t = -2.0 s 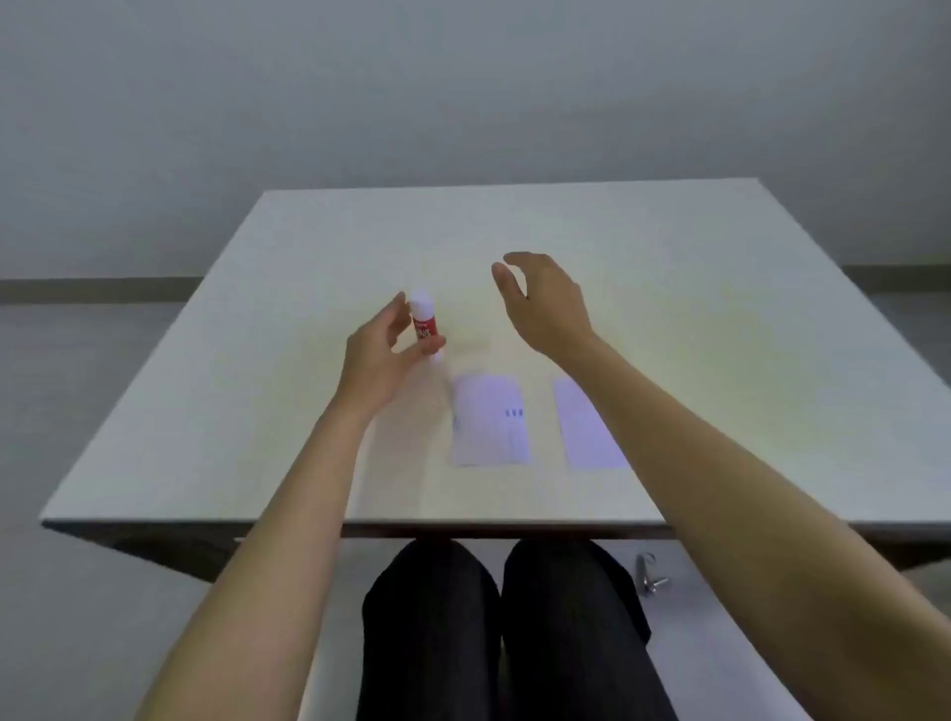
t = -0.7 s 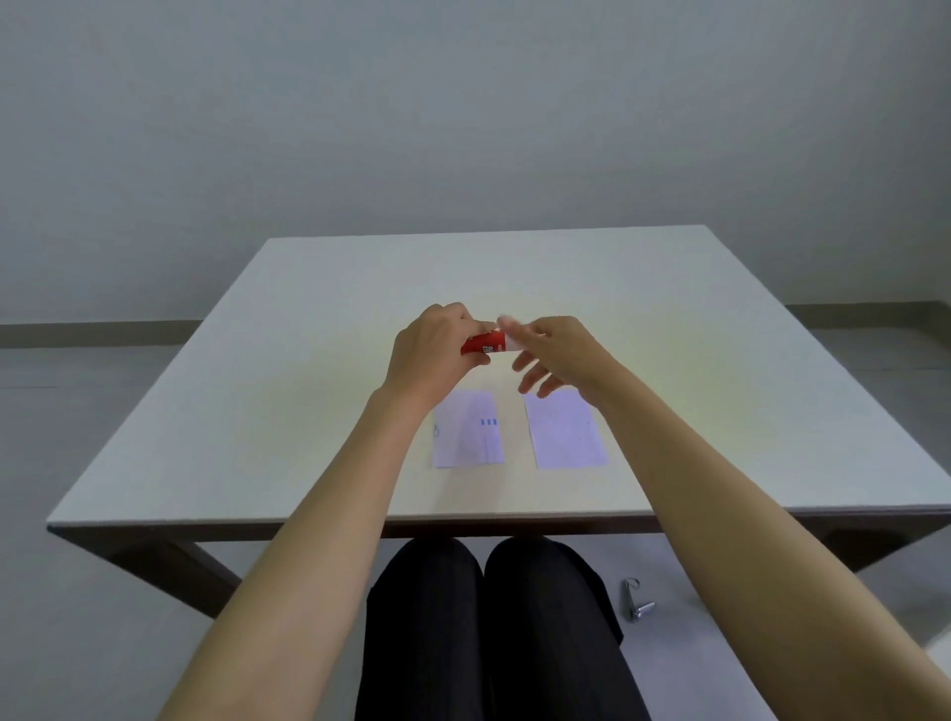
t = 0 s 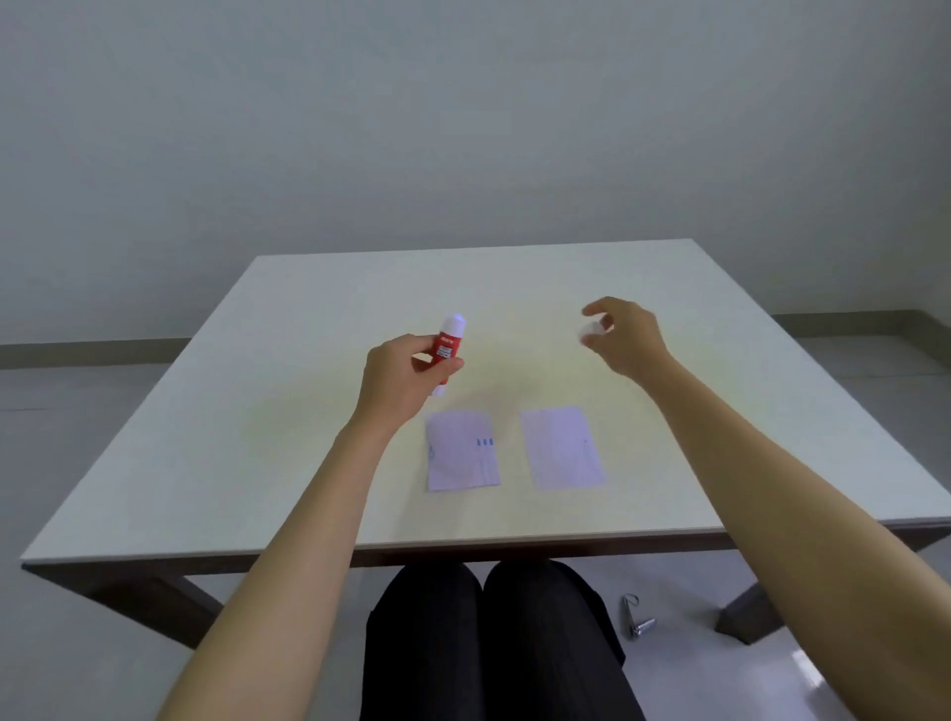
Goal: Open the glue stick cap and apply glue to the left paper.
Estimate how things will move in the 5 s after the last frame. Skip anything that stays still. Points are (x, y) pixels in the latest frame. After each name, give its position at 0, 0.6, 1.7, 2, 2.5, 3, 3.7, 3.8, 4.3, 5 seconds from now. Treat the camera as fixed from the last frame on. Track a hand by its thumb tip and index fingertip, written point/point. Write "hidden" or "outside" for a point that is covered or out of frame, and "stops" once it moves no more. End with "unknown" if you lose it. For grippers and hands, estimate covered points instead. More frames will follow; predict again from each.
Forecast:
red and white glue stick: (446, 352) (446, 335) (471, 336) (461, 347) (519, 359) (468, 417) (492, 424) (495, 424) (515, 447) (501, 397)
small white glue stick cap: (593, 330) hidden (596, 372) stops
left hand: (456, 359)/(453, 348) (457, 330)/(451, 336) (488, 333)/(474, 339) (478, 345)/(472, 346) (451, 418)/(442, 374) (449, 473)/(444, 405) (445, 477)/(440, 404) stops
right hand: (589, 334)/(585, 321) (502, 359)/(503, 333) (501, 338)/(492, 377) (486, 341)/(484, 380) (519, 347)/(518, 359) (459, 414)/(478, 434) (476, 424)/(473, 416) (480, 425)/(476, 419) (502, 452)/(491, 453) (509, 401)/(500, 389)

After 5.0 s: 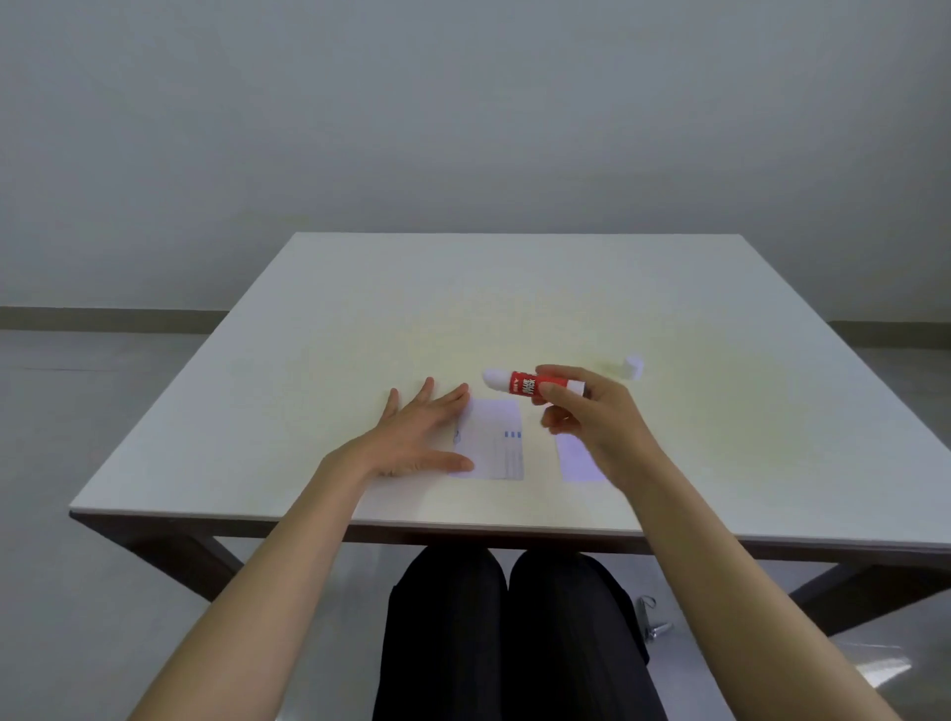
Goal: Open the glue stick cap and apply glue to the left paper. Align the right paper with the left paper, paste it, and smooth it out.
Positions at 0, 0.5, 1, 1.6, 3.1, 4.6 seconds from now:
red and white glue stick: (535, 385) (486, 360) (424, 342) stops
paper slip with printed text: (489, 439) (489, 439) (489, 439) (485, 431) (599, 431) (546, 426)
left hand: (473, 459)/(467, 385) (487, 354)/(483, 353) (427, 326)/(425, 354) (421, 337)/(420, 351) (558, 438)/(561, 445) (526, 458)/(517, 392)
right hand: (544, 389)/(534, 376) (504, 373)/(486, 375) (494, 438)/(488, 429) (480, 495)/(494, 492) (633, 456)/(641, 468) (541, 457)/(535, 412)

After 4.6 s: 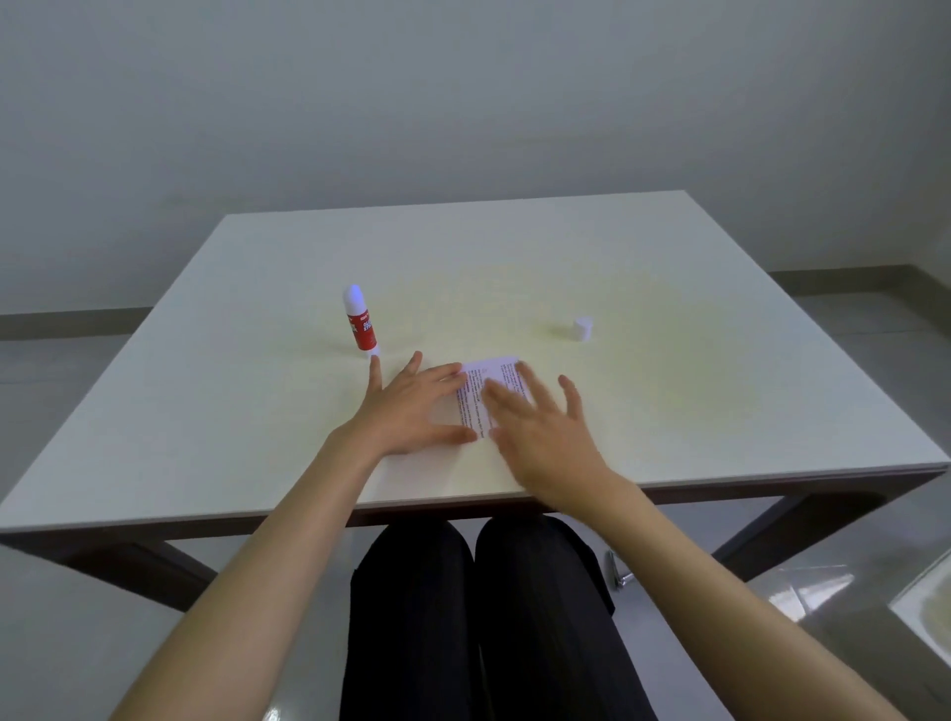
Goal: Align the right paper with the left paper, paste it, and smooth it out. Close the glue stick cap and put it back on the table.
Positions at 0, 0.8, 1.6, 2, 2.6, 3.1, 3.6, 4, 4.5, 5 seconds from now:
red and white glue stick: (361, 323) (361, 323) (361, 323) (361, 323) (361, 323) (361, 323) (361, 323) (393, 319) (449, 331) (450, 323)
left hand: (479, 429)/(468, 364) (472, 428)/(463, 366) (471, 428)/(462, 366) (471, 428)/(460, 363) (472, 431)/(460, 363) (471, 430)/(459, 363) (377, 328)/(327, 304) (400, 311)/(408, 328) (455, 322)/(454, 319) (455, 312)/(454, 309)
right hand: (492, 426)/(485, 382) (458, 429)/(466, 372) (482, 432)/(497, 374) (455, 416)/(472, 360) (467, 422)/(475, 369) (493, 416)/(504, 367) (499, 409)/(512, 348) (496, 359)/(484, 365) (459, 370)/(475, 360) (468, 366)/(479, 354)

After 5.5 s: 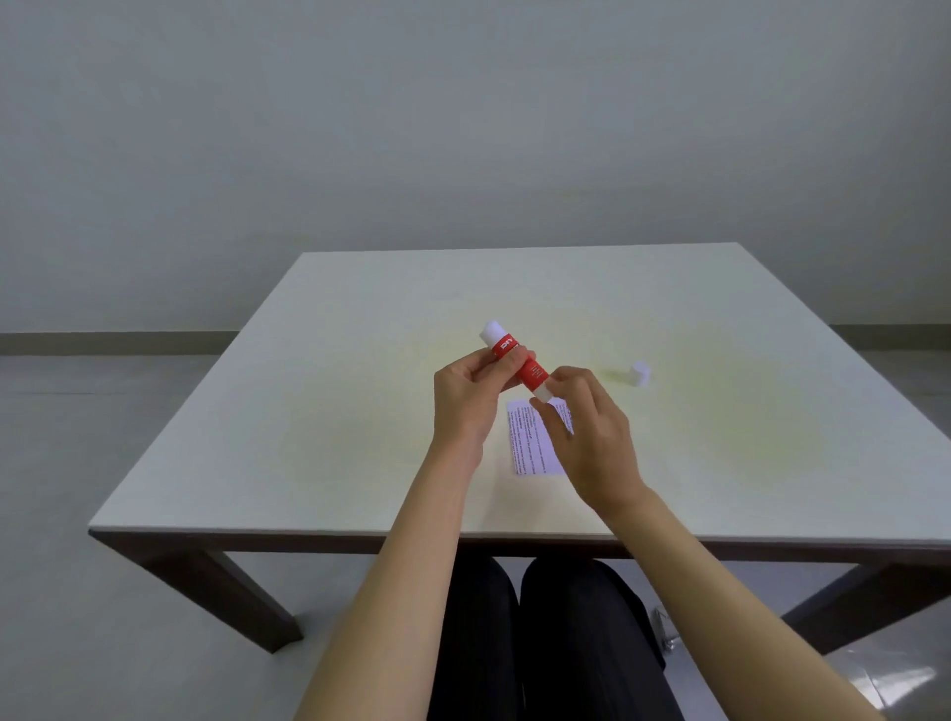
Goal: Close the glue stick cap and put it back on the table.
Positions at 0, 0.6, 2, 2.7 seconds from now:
red and white glue stick: (519, 361) (488, 375) (486, 389) (453, 359)
small white glue stick cap: (640, 373) hidden (502, 369) (450, 336)
left hand: (522, 347)/(526, 349) (504, 375)/(499, 354) (513, 395)/(490, 385) (470, 360)/(446, 357)
right hand: (535, 402)/(546, 393) (591, 360)/(594, 340) (505, 349)/(555, 392) (568, 370)/(571, 372)

